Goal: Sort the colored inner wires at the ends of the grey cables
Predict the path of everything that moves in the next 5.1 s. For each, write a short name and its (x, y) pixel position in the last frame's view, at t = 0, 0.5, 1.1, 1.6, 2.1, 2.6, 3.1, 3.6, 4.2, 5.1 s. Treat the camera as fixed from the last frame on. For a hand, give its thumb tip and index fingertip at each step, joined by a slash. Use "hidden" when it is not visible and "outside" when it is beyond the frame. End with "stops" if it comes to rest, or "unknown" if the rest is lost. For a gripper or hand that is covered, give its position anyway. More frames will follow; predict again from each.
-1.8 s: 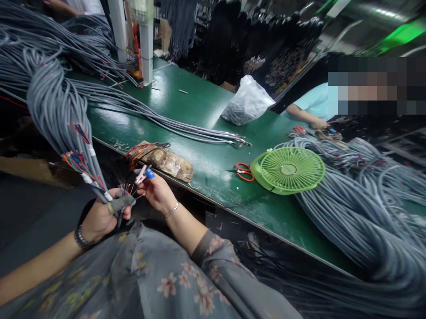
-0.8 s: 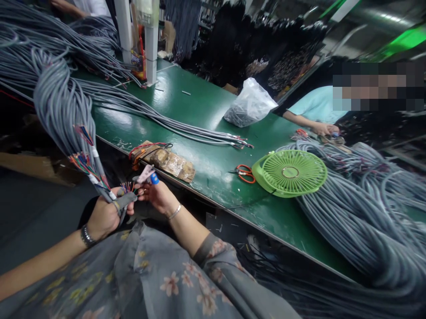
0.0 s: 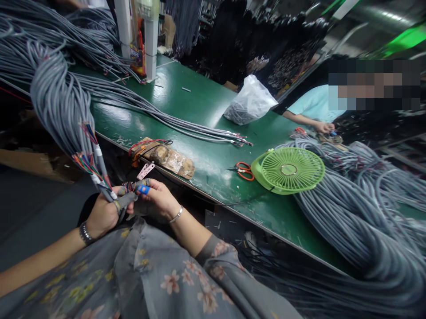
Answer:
left hand: (141, 198)/(130, 202) (141, 186)/(129, 190) (140, 195)/(129, 200) (141, 199)/(131, 206) (146, 202)/(133, 210) (143, 201)/(131, 205) (144, 196)/(132, 201) (141, 197)/(130, 200) (140, 197)/(129, 202) (137, 198)/(128, 202)
right hand: (131, 184)/(139, 188) (143, 155)/(142, 171) (129, 179)/(136, 186) (123, 189)/(138, 192) (131, 185)/(141, 189) (124, 195)/(137, 186) (127, 190)/(142, 183) (129, 190)/(142, 182) (130, 189)/(138, 184) (123, 194)/(135, 192)

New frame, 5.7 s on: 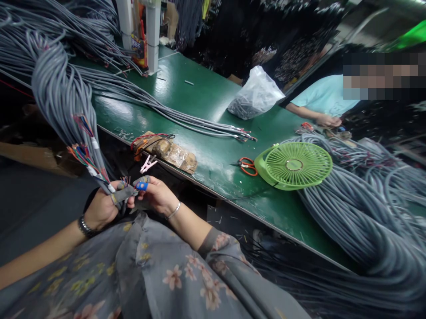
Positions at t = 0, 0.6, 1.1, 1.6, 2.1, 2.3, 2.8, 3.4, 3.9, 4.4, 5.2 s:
left hand: (139, 192)/(130, 197) (141, 185)/(130, 187) (142, 178)/(132, 180) (140, 184)/(129, 187) (147, 181)/(137, 184) (146, 182)/(136, 182) (143, 186)/(132, 189) (138, 178)/(125, 179) (148, 195)/(136, 195) (141, 186)/(129, 188) (144, 181)/(130, 183)
right hand: (128, 185)/(137, 185) (150, 154)/(144, 171) (148, 147)/(139, 161) (155, 150)/(143, 163) (151, 151)/(144, 167) (148, 148)/(142, 163) (156, 150)/(143, 167) (143, 155)/(142, 171) (129, 183)/(140, 184) (129, 179)/(141, 184) (150, 149)/(144, 167)

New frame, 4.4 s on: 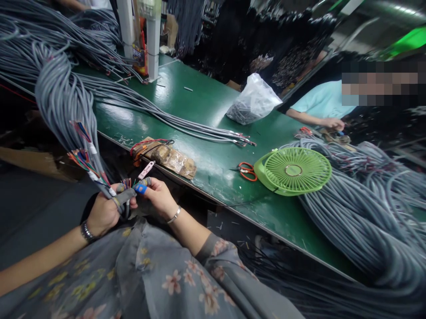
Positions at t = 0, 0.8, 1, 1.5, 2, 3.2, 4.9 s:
left hand: (139, 192)/(128, 194) (143, 187)/(129, 189) (143, 188)/(130, 189) (138, 191)/(128, 194) (138, 192)/(128, 192) (140, 184)/(128, 186) (138, 177)/(126, 180)
right hand: (128, 185)/(140, 189) (150, 155)/(144, 173) (142, 161)/(141, 176) (128, 184)/(140, 184) (129, 183)/(139, 183) (142, 155)/(139, 169) (147, 152)/(145, 169)

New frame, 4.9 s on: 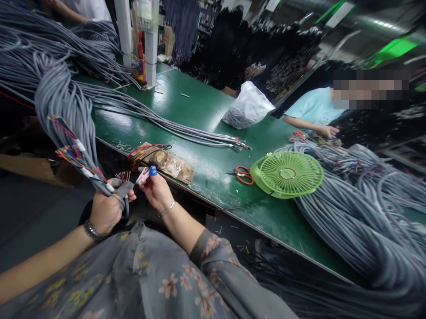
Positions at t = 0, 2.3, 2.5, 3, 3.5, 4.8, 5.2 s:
bundle of grey cables with colored wire ends: (76, 151) hidden (74, 168) (83, 175) (87, 184) (86, 168) (88, 160)
right hand: (145, 157)/(143, 174) (177, 199)/(156, 211) (111, 214)/(122, 218) (121, 210)/(132, 208) (137, 217)/(140, 220) (124, 204)/(138, 202) (118, 203)/(131, 199)

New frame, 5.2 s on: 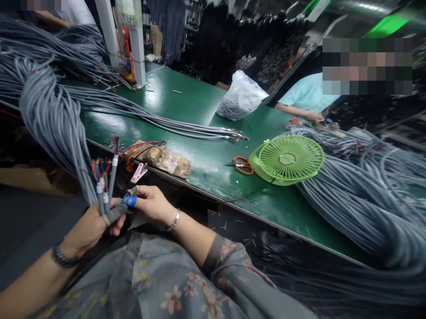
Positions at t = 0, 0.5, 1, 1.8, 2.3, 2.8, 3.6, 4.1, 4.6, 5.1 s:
bundle of grey cables with colored wire ends: (77, 163) (74, 163) (75, 165) (77, 162) (76, 160) (78, 155) (74, 155) (74, 156) (73, 156) (70, 155)
left hand: (136, 210)/(123, 220) (134, 209)/(123, 212) (131, 207)/(121, 211) (131, 200)/(121, 208) (130, 202)/(121, 211) (132, 199)/(121, 206) (130, 200)/(120, 205) (130, 201)/(120, 205) (127, 201)/(116, 207) (123, 201)/(111, 205)
right hand: (112, 205)/(127, 201) (130, 193)/(139, 193) (112, 201)/(131, 200) (115, 195)/(134, 199) (112, 197)/(127, 196) (135, 181)/(143, 188) (113, 194)/(131, 198) (112, 191)/(129, 195) (114, 194)/(128, 196) (138, 184)/(144, 189)

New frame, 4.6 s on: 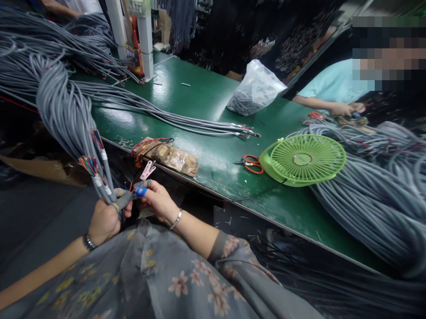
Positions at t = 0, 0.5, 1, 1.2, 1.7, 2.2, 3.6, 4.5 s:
left hand: (137, 196)/(126, 200) (133, 196)/(122, 199) (144, 190)/(135, 191) (145, 190)/(137, 191) (145, 191)/(137, 191) (143, 193)/(134, 195) (144, 191)/(132, 194) (143, 195)/(133, 197)
right hand: (125, 189)/(138, 190) (147, 180)/(152, 184) (143, 161)/(144, 178) (145, 157)/(141, 174) (147, 156)/(140, 169) (152, 155)/(142, 172) (145, 157)/(143, 171) (148, 158)/(144, 169)

